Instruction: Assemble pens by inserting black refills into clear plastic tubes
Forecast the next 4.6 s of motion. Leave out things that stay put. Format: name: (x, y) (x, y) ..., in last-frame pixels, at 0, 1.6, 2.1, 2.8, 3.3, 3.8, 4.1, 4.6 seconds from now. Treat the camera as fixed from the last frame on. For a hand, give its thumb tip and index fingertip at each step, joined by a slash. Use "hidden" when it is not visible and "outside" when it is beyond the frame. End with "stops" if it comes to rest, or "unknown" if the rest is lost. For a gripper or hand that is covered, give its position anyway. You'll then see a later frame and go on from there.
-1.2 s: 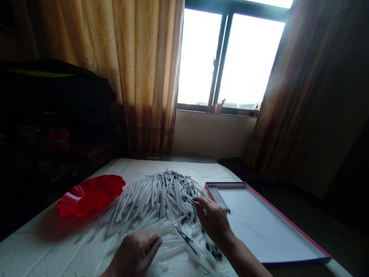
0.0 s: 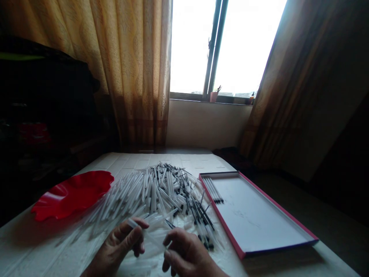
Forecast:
clear plastic pen tube: (148, 235) (145, 246) (147, 248) (150, 253) (151, 258) (139, 242) (145, 251) (150, 253)
thin black pen refill: hidden hidden (192, 213) (185, 223) (174, 241) hidden hidden hidden
left hand: (139, 226)/(146, 228) (154, 246)/(152, 258) unknown
right hand: (161, 255)/(164, 250) (199, 219)/(190, 217) (200, 210)/(188, 200) (178, 228)/(172, 229) (166, 248)/(159, 245) (200, 206)/(195, 207) (201, 234)/(196, 239) (215, 233)/(208, 238)

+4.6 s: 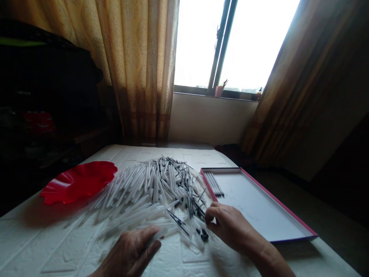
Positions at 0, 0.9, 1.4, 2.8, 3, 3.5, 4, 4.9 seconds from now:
clear plastic pen tube: (152, 239) (153, 243) (157, 246) (158, 246) (157, 247) (158, 246) (158, 247) (160, 250)
small black pen end cap: hidden (205, 233) (198, 230) (172, 240) (172, 240) (172, 241) (171, 242) (172, 247)
left hand: (157, 241)/(158, 245) (160, 247)/(163, 243) (160, 254)/(165, 244) (162, 253)/(167, 247) (162, 251)/(166, 251) (162, 252)/(168, 252) (162, 252)/(162, 257) (163, 255)/(161, 261)
right hand: (214, 224)/(208, 228) (212, 233)/(207, 236) (200, 225)/(198, 231) (176, 237)/(172, 246) (175, 238)/(170, 246) (175, 239)/(172, 248) (174, 237)/(174, 248) (173, 237)/(175, 252)

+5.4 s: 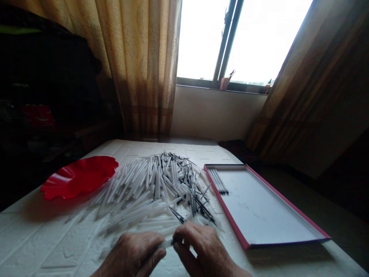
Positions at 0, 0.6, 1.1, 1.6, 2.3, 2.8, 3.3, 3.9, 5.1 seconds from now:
clear plastic pen tube: (160, 246) (162, 253) (159, 242) (161, 249) (160, 246) (161, 247) (162, 255) (160, 246) (171, 223)
small black pen end cap: (174, 242) (174, 250) (173, 236) (174, 247) (174, 241) (174, 242) (173, 252) (173, 241) (192, 218)
left hand: (165, 251)/(163, 258) (164, 258)/(161, 264) (163, 246)/(160, 259) (165, 255)/(161, 263) (163, 251)/(163, 260) (163, 252)/(163, 258) (166, 257)/(159, 269) (163, 251)/(164, 261) (157, 233)/(164, 227)
right hand: (179, 240)/(176, 249) (177, 241)/(182, 258) (178, 239)/(171, 239) (178, 245)/(182, 259) (174, 244)/(173, 245) (179, 242)/(177, 251) (175, 241)/(184, 260) (178, 241)/(174, 248) (192, 214)/(188, 218)

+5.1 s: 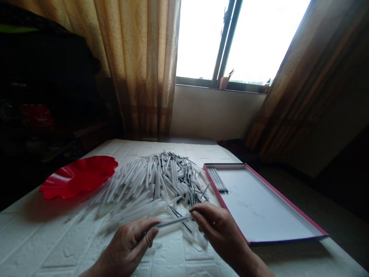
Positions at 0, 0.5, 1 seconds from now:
clear plastic pen tube: (171, 222) (171, 224) (166, 232)
small black pen end cap: (191, 216) (189, 227) (185, 246)
left hand: (157, 232)/(164, 226) (154, 220)/(159, 218) (157, 230)/(160, 226)
right hand: (192, 213)/(188, 217) (188, 229)/(183, 231) (186, 250)/(181, 252)

